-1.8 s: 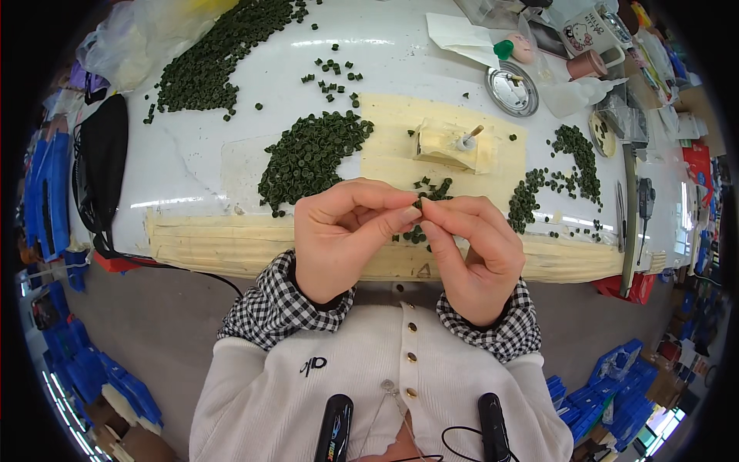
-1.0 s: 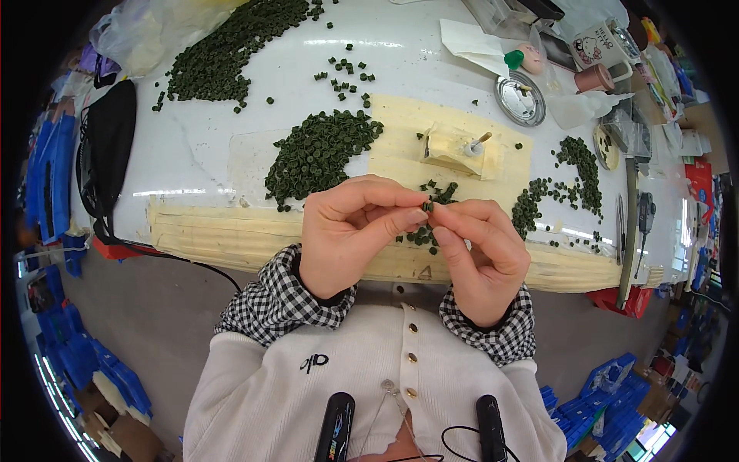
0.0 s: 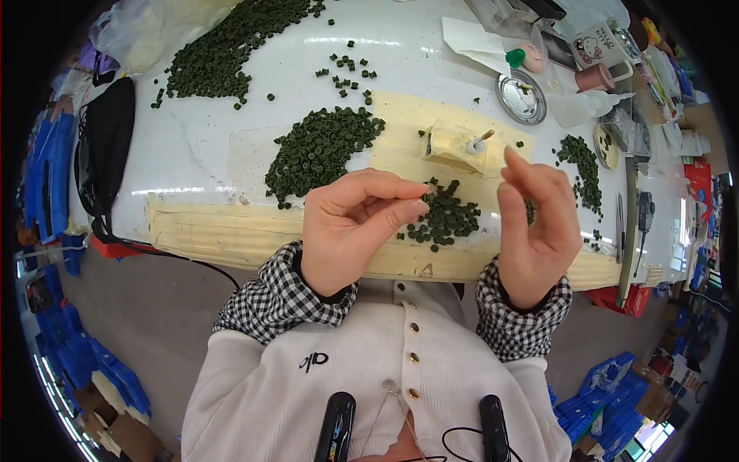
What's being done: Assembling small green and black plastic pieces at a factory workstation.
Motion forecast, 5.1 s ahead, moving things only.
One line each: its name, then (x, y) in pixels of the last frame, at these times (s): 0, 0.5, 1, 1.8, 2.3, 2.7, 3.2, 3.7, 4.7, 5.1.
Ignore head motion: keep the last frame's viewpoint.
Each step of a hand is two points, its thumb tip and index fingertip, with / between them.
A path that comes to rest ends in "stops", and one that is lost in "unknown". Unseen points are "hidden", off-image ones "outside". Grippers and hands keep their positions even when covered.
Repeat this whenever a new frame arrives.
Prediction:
small green plastic ring piece: (426, 199) (424, 199) (428, 203) (428, 202) (427, 198) (431, 204) (432, 207) (445, 196) hidden hidden
glue needle with brown handle: (485, 136) (493, 140) (459, 198) (497, 142) (488, 139) stops
handful of green plastic pieces: hidden hidden hidden hidden hidden hidden hidden hidden (293, 174) (278, 175)
left hand: (409, 208)/(416, 191) (409, 209)/(416, 192) (416, 216)/(424, 196) (411, 213)/(419, 196) (412, 210)/(419, 191) (409, 214)/(421, 199) (413, 218)/(425, 202) (421, 211)/(438, 193) (294, 190)/(286, 169) (280, 181)/(274, 164)
right hand: (492, 191)/(504, 154) (511, 147)/(517, 139) (475, 192)/(474, 189) (512, 140)/(519, 138) (456, 222)/(455, 195) (446, 230)/(442, 201) (448, 231)/(445, 206) (503, 223)/(503, 207) (478, 239)/(477, 224) (476, 238)/(474, 226)

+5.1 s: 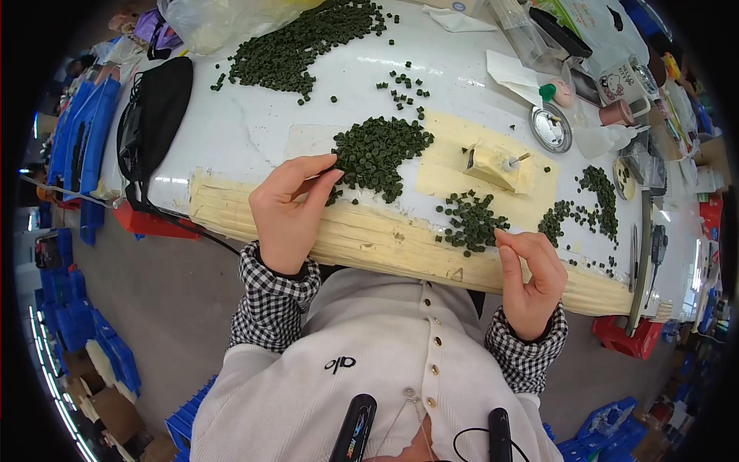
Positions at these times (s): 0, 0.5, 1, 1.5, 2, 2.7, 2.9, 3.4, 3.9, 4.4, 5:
handful of green plastic pieces: (334, 169) (316, 136) (331, 154) (382, 182) (391, 192) (437, 206) (435, 206) (433, 212) (424, 203) stops
small green plastic ring piece: hidden hidden hidden hidden (401, 172) (476, 215) (476, 219) (477, 229) (476, 215) (481, 212) (477, 209)
small dark green plastic insert: hidden hidden hidden hidden hidden (500, 222) (498, 222) (483, 228) (478, 214) stops
left hand: (334, 174)/(331, 158) (295, 137)/(314, 120) (322, 132)/(337, 130) (372, 163)/(392, 153) (386, 171)/(410, 162) (463, 214)/(476, 207) (465, 224)/(474, 210) (468, 238)/(470, 222) (468, 224)/(468, 208) (469, 223)/(472, 208) (462, 220)/(463, 204)
right hand: (505, 247)/(504, 235) (504, 247)/(504, 233) (521, 241)/(522, 230) (555, 240)/(560, 234) (548, 227)/(554, 225) (500, 231)/(495, 207) (495, 234)/(496, 211) (481, 239)/(486, 220) (480, 240)/(483, 208) stops

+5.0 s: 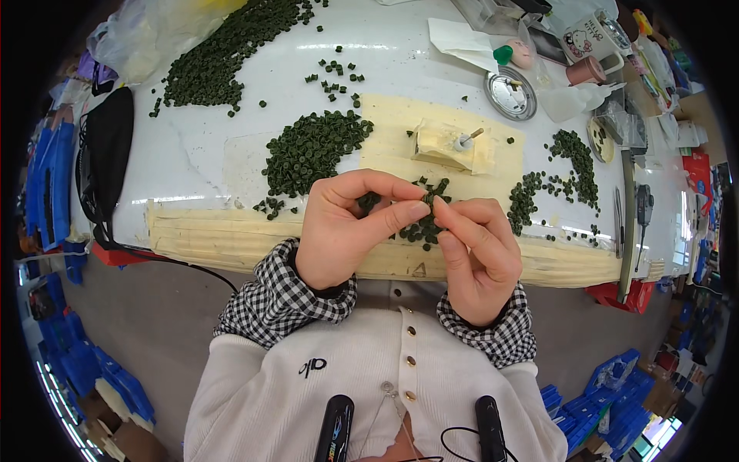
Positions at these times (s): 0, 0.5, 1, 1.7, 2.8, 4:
glue needle with brown handle: (473, 135) (473, 135) (473, 135) (473, 135) (454, 195) (470, 133)
right hand: (439, 234)/(438, 203) (443, 233)/(437, 204) (446, 235)/(438, 207) (446, 233)/(440, 201) (473, 183)/(470, 174) (460, 213)/(457, 186)

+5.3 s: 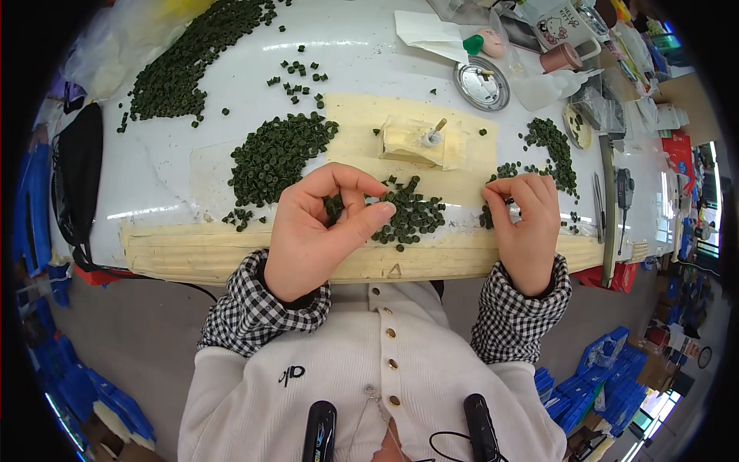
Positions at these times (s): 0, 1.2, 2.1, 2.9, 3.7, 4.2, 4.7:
small green plastic ring piece: hidden hidden hidden hidden (387, 193) (391, 203) (394, 209)
small dark green plastic insert: hidden (446, 194) (434, 198) (432, 199) (418, 211) (410, 206) (401, 205)
left hand: (385, 213)/(382, 194) (361, 176)/(398, 170) (359, 181)/(399, 170) (360, 184)/(383, 177) (369, 199)/(379, 183) (375, 216)/(384, 192) (387, 224)/(383, 203)
right hand: (497, 194)/(502, 190) (449, 200)/(439, 181) (439, 207)/(432, 188) (435, 209)/(431, 191) (419, 223)/(418, 204) (410, 218)/(415, 201) (404, 215)/(409, 200)

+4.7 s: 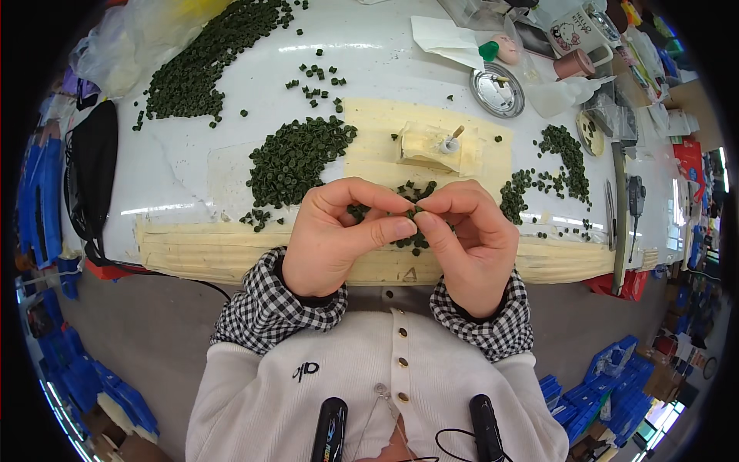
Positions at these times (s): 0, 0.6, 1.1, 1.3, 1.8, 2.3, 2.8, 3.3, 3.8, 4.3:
right hand: (421, 220)/(427, 205) (422, 226)/(421, 203) (425, 238)/(420, 215) (425, 237)/(420, 213) (426, 232)/(422, 203) (428, 236)/(422, 211) (427, 236)/(423, 211) (431, 226)/(434, 211) (431, 225)/(434, 214) (477, 166)/(488, 139)

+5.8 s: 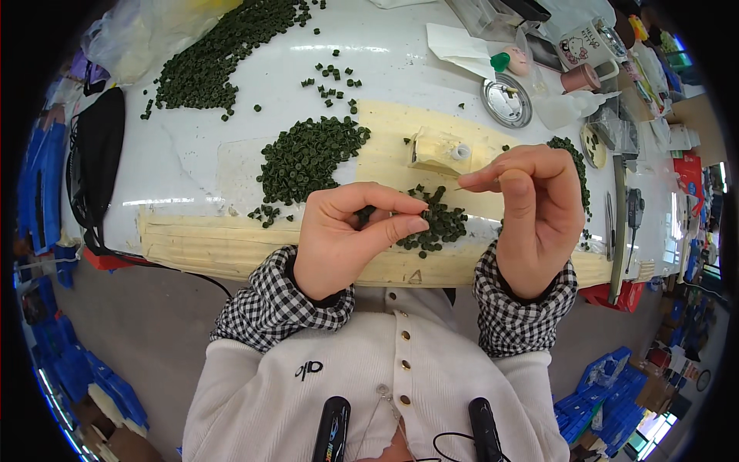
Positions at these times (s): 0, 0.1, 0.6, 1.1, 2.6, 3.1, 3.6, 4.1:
glue needle with brown handle: (485, 185) (494, 160) (469, 140) stops
small green plastic ring piece: (425, 215) (423, 215) (406, 200) (415, 205) (423, 212) stops
small dark green plastic insert: (426, 215) (424, 215) (408, 200) (416, 205) (424, 212) stops
left hand: (414, 228)/(418, 209) (413, 226)/(416, 208) (398, 214)/(395, 197) (404, 215)/(409, 198) (409, 225)/(416, 204) (409, 225)/(416, 204) (409, 223)/(416, 204) (411, 223)/(411, 208)
right hand: (501, 173)/(498, 172) (510, 155)/(511, 157) (478, 161)/(489, 145) (435, 235)/(429, 204) (438, 234)/(435, 207) stops

